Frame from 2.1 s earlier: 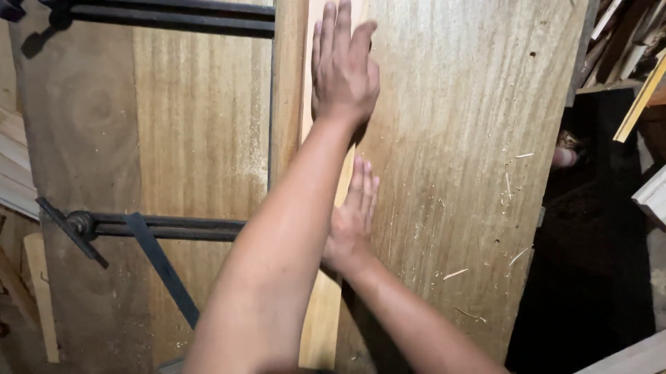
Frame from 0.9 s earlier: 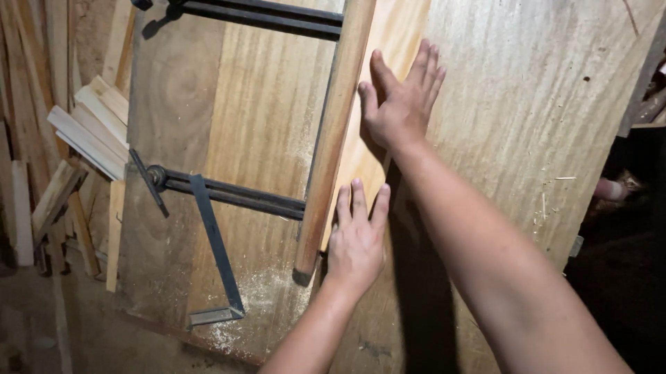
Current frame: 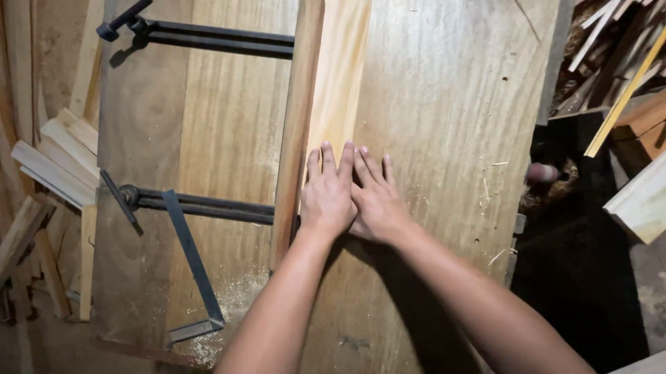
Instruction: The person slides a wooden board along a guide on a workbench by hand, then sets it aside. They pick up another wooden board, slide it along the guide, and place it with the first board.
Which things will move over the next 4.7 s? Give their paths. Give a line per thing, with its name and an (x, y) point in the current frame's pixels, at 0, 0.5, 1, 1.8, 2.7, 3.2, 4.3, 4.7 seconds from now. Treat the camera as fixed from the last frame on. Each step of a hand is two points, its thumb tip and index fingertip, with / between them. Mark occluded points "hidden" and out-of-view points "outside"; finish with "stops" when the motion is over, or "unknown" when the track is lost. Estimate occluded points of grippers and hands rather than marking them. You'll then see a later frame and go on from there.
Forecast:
pale wooden board: (341, 57) outside outside outside (576, 312) outside outside outside
left hand: (344, 187)/(347, 141) (351, 156)/(358, 109) (358, 103)/(369, 59) outside (454, 180)/(442, 149) (439, 285)/(392, 265) outside (241, 358)/(255, 365)
right hand: (342, 217)/(336, 171) (347, 187)/(346, 135) (351, 130)/(355, 92) (347, 87)/(369, 30) (431, 308)/(433, 286) (476, 299)/(472, 293) (383, 336)/(388, 324) (413, 265)/(425, 259)

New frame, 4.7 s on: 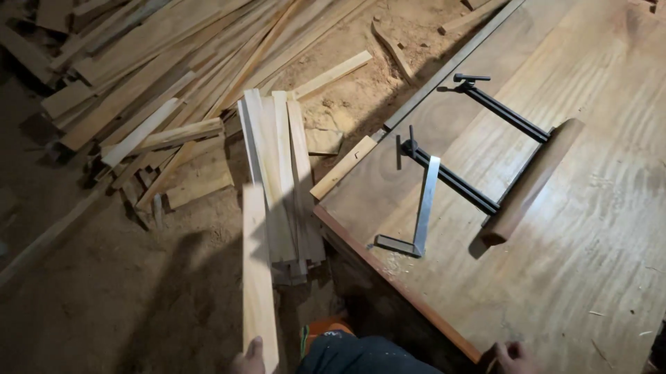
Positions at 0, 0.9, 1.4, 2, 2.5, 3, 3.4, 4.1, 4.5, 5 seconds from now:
pale wooden board: (258, 286) (258, 167) stops
pale grooved wooden board: outside outside outside outside outside outside outside (572, 319) (313, 205) (217, 288)

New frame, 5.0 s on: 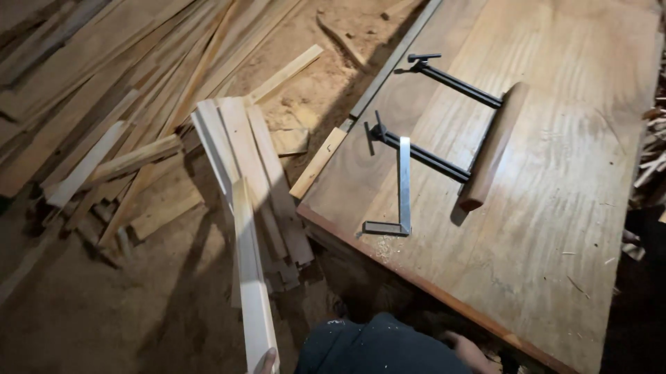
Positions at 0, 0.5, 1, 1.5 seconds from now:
pale grooved wooden board: (253, 280) (220, 166) (238, 131) hidden
left hand: (274, 341)/(264, 337) (234, 241)/(210, 253) (336, 318)/(323, 313) outside/(466, 357)
right hand: (440, 345)/(442, 333) (439, 344)/(445, 340) (438, 370)/(443, 368) outside

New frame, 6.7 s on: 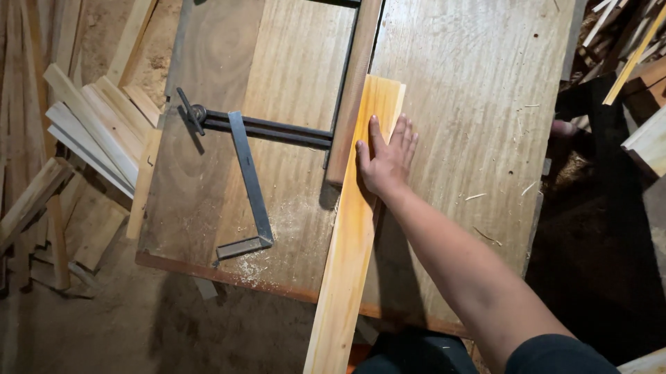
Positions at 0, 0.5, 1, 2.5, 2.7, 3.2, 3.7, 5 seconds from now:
orange-streaked wooden board: (350, 234) (358, 188) (357, 175) (366, 103) (367, 96) (370, 75) (378, 70) (388, 57)
right hand: (359, 144)/(373, 117) (359, 123)/(375, 95) (360, 108)/(375, 80) (371, 42)/(386, 18) (372, 33)/(386, 9) (390, 35)/(405, 14) (363, 215)/(372, 185) (362, 199)/(360, 154)

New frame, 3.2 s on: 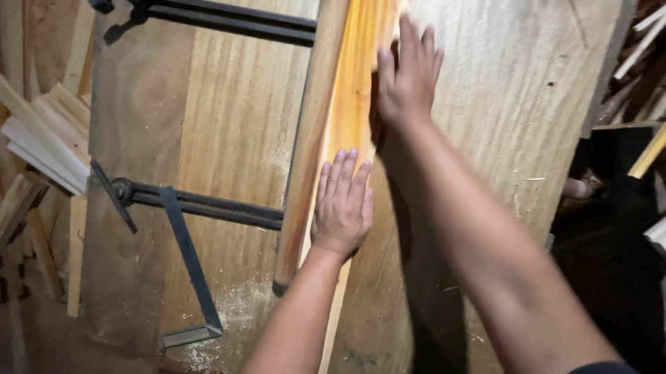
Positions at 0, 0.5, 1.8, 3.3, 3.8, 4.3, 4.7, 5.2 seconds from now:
orange-streaked wooden board: (350, 119) (364, 115) (380, 88) (396, 8) outside outside outside (571, 3)
left hand: (369, 191)/(366, 161) (378, 164)/(380, 138) (398, 70)/(403, 50) outside outside outside outside outside
right hand: (382, 56)/(406, 22) (334, 307)/(346, 270) (333, 286)/(333, 229) (356, 185)/(354, 118) (359, 158)/(358, 88) (369, 134)/(368, 64) (371, 102)/(386, 23) (591, 219)/(517, 160)

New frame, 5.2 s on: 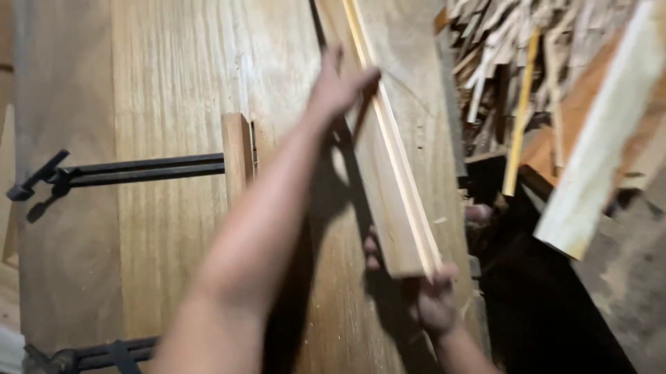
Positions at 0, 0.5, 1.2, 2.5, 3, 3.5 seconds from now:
orange-streaked wooden board: (377, 119) (392, 266) outside outside outside outside
left hand: (376, 72)/(334, 43) (381, 326)/(381, 325) outside outside unknown
right hand: (450, 263)/(392, 229) outside/(412, 363) outside outside (581, 320)/(582, 312) outside

